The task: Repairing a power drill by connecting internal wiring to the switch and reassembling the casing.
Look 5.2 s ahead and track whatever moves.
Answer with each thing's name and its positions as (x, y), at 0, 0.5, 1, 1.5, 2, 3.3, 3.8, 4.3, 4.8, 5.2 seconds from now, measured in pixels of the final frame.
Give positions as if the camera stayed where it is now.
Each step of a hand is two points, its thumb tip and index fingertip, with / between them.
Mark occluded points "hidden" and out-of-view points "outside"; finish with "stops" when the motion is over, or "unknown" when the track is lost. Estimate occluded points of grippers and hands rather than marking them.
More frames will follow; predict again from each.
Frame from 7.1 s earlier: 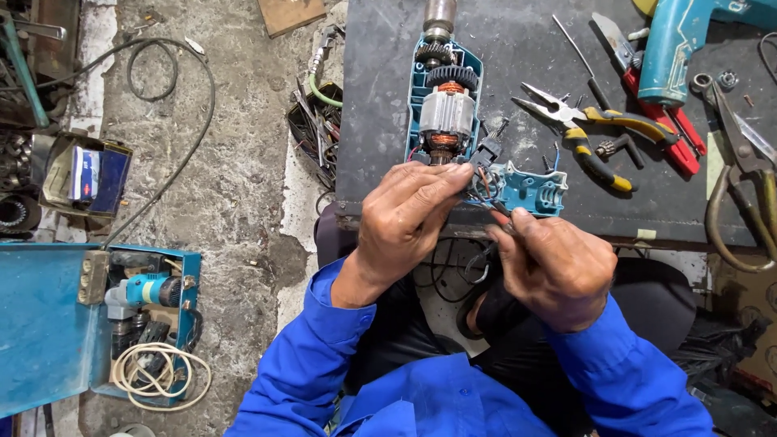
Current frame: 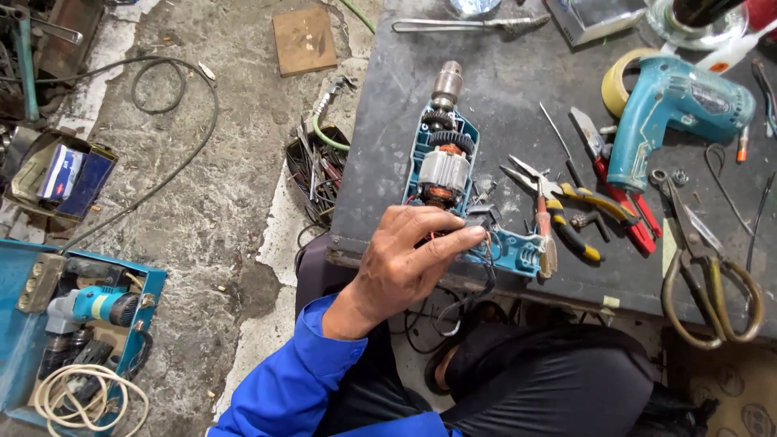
black power cord with grey plug: (486, 289) (486, 289) (486, 289) hidden hidden (524, 299) (518, 295) (508, 316) (483, 302) (442, 309)
left hand: (459, 247)/(482, 234) (462, 248)/(485, 235) (458, 247)/(470, 232) (456, 252)/(457, 234) (424, 243)/(431, 231) (411, 296)/(410, 296) (400, 296)/(395, 298) (397, 305)/(394, 307) (401, 320)/(396, 325) (439, 356)/(419, 328)

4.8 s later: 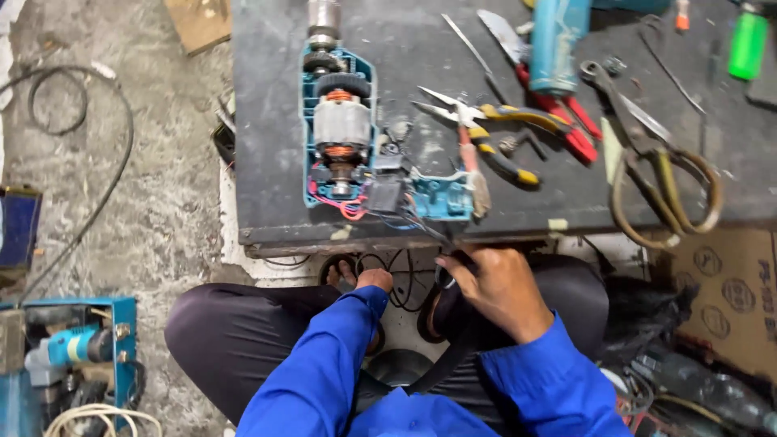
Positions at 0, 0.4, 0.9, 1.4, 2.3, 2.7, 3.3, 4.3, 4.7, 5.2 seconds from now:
black power cord with grey plug: (452, 248) (412, 266) (371, 337) (351, 340) (402, 337) (399, 344) (377, 341) (372, 344) (374, 339) (445, 290)
left hand: (382, 283)/(380, 289) (417, 313)/(392, 290) (397, 336)/(380, 337) (378, 332)/(387, 336) (418, 331)/(424, 344) (421, 359)/(432, 354) (359, 347)/(347, 345) (348, 353)/(347, 346) (348, 346)/(357, 334) (307, 304)/(304, 301)
right hand: (444, 259)/(451, 251) (513, 275)/(508, 283) (654, 227)/(671, 214) (611, 212)/(625, 182) (650, 271)/(659, 247) (429, 353)/(413, 322) (390, 354)/(393, 337) (376, 365)/(385, 343) (378, 357)/(386, 339) (422, 303)/(431, 290)

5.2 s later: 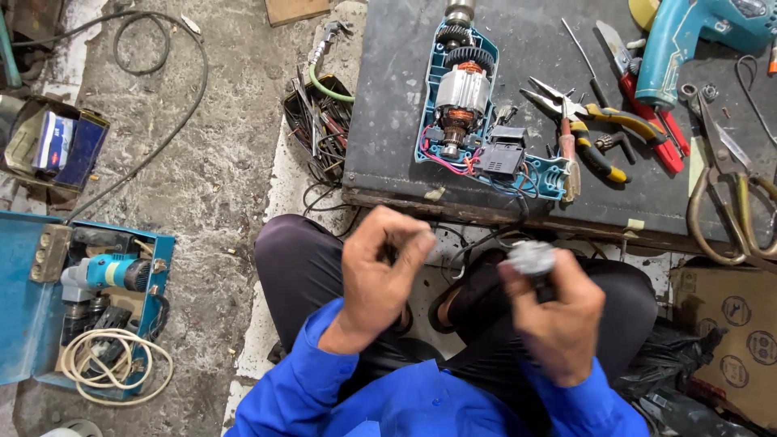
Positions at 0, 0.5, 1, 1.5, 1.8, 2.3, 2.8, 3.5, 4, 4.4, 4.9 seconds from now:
black power cord with grey plug: (531, 259) (569, 220) (530, 184) (525, 194) (526, 197) (525, 204) (527, 188) (509, 255) (444, 250) (457, 249) (485, 250)
left hand: (430, 235)/(425, 234) (437, 184)/(429, 170) (453, 169)/(445, 163) (458, 163)/(449, 161) (455, 164)/(450, 163) (458, 166)/(449, 162) (458, 167)/(458, 163) (434, 219)/(436, 215) (447, 269)/(440, 236) (460, 268)/(457, 234) (481, 262)/(485, 236)
right hand: (506, 267)/(516, 257) (526, 202)/(553, 169) (501, 175)/(516, 144) (506, 175)/(516, 145) (507, 171)/(515, 149) (482, 194)/(541, 151) (503, 178)/(522, 152) (463, 253)/(503, 223) (435, 274)/(448, 224) (475, 268)/(484, 231) (481, 267)/(483, 243)

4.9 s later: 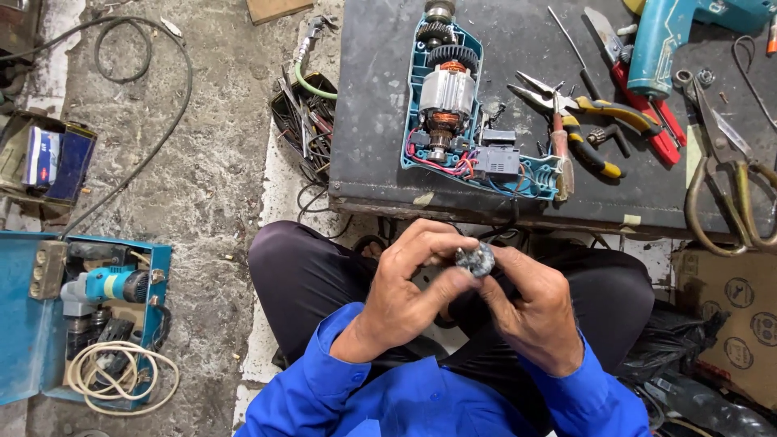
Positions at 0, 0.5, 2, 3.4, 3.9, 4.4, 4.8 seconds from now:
black power cord with grey plug: (476, 259) (468, 278) (445, 283) (400, 248) (469, 275) (552, 193) (537, 183)
left hand: (471, 274)/(474, 246) (459, 285)/(457, 279) (454, 252)/(422, 280) (404, 253)/(423, 230) (491, 295)/(500, 247) (411, 164)/(387, 111) (421, 165)/(402, 106)
right hand: (473, 276)/(474, 250) (476, 287)/(474, 305) (447, 290)/(448, 265) (554, 240)/(562, 244) (473, 294)/(472, 248) (522, 209)/(551, 181) (493, 213)/(531, 145)

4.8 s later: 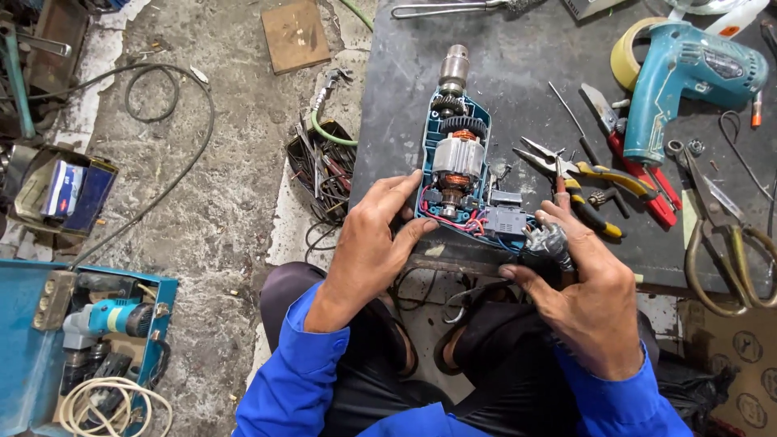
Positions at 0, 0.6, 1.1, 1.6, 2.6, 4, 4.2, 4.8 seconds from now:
dark grey trigger switch: (505, 221) (487, 239) (484, 229) (483, 227) (485, 230) (490, 249) stops
black power cord with grey plug: (545, 245) (519, 271) (547, 264) (575, 284) hidden (481, 290) (489, 309) (594, 317)
left hand: (436, 223)/(419, 169) (426, 209)/(422, 173) (421, 210)/(416, 176) (419, 212)/(413, 177) (443, 235)/(439, 221) (490, 318)/(482, 289) (496, 324)/(493, 307) (495, 381)/(497, 342)
right hand: (504, 271)/(539, 210) (484, 290)/(514, 241) (520, 281)/(552, 247) (548, 290)/(578, 266) (519, 293)/(550, 269) (463, 308)/(472, 324) (462, 334)/(464, 342) (563, 317)/(554, 314)

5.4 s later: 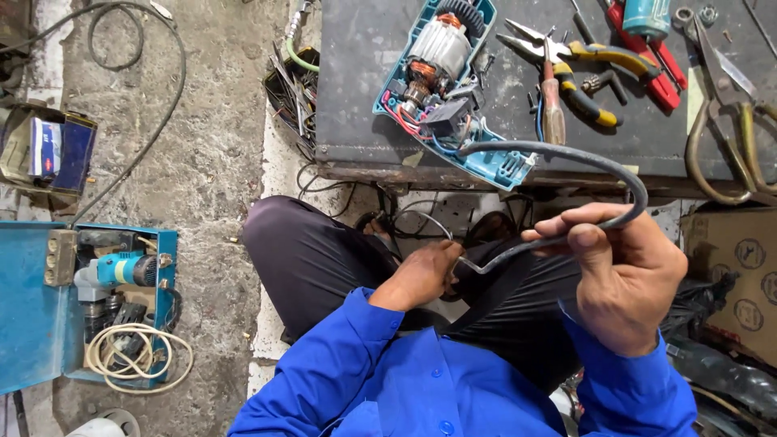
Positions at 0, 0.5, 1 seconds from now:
black power cord with grey plug: (613, 222) (629, 224) (624, 257)
left hand: (450, 277)/(459, 258) (439, 267)/(459, 262) (437, 285)/(465, 278)
right hand: (582, 216)/(568, 219) (612, 218)/(599, 210) (670, 241)/(599, 219)

